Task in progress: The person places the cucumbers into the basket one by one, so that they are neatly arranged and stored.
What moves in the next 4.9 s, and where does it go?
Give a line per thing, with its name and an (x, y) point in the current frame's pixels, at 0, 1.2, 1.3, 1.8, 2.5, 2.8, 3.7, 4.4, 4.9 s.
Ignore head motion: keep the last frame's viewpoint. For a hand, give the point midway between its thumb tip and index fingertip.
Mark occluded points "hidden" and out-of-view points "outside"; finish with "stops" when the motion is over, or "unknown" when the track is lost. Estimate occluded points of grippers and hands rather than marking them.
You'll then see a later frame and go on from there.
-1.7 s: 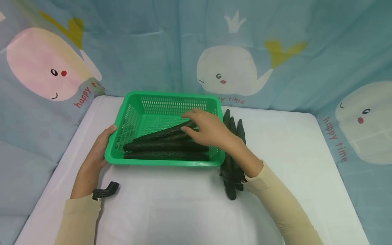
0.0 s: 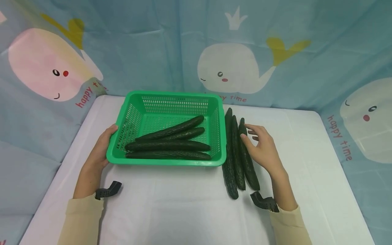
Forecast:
short dark green cucumber: (246, 155) (245, 155) (245, 155) (249, 156) (251, 156) (253, 156) (255, 155) (249, 135) (232, 119)
right hand: (241, 131) (241, 144) (241, 144) (244, 147) (244, 151) (246, 150) (251, 150) (247, 134) (232, 125)

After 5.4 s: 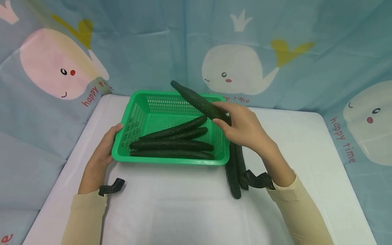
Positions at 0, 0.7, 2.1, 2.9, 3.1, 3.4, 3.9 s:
short dark green cucumber: (206, 107) (174, 113) (175, 133) stops
right hand: (210, 114) (176, 115) (200, 112) (226, 118) (230, 122) (236, 128) (239, 138)

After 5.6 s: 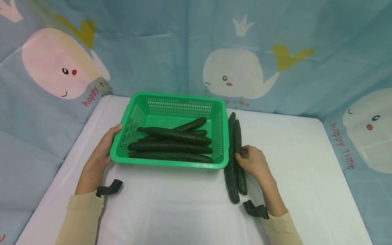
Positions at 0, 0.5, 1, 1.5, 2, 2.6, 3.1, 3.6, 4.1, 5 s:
slender dark green cucumber: (239, 158) (242, 160) (241, 159) (241, 159) (245, 160) (245, 159) (246, 160) (248, 150) (236, 127) (179, 109)
right hand: (236, 152) (239, 154) (240, 151) (237, 150) (243, 149) (243, 153) (243, 156) (244, 148) (235, 128) (183, 112)

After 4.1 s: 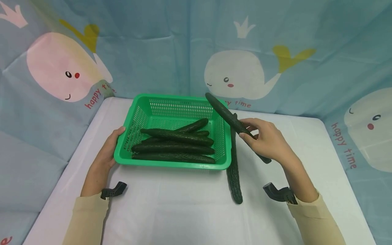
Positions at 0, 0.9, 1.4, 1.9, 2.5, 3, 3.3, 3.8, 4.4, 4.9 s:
slender dark green cucumber: (239, 128) (183, 111) (177, 114) (185, 118) stops
right hand: (237, 129) (185, 113) (177, 115) (180, 110) (196, 113) (210, 116) (220, 116) (233, 123) (235, 135) (232, 145)

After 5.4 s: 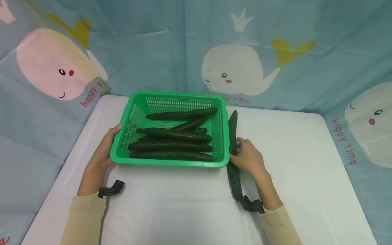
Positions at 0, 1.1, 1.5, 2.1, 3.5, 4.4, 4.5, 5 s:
long dark green cucumber: (233, 157) (238, 157) (239, 157) (240, 157) (245, 158) (244, 131) (242, 128) (213, 110)
right hand: (229, 146) (237, 146) (237, 147) (237, 148) (242, 146) (240, 128) (237, 124) (209, 107)

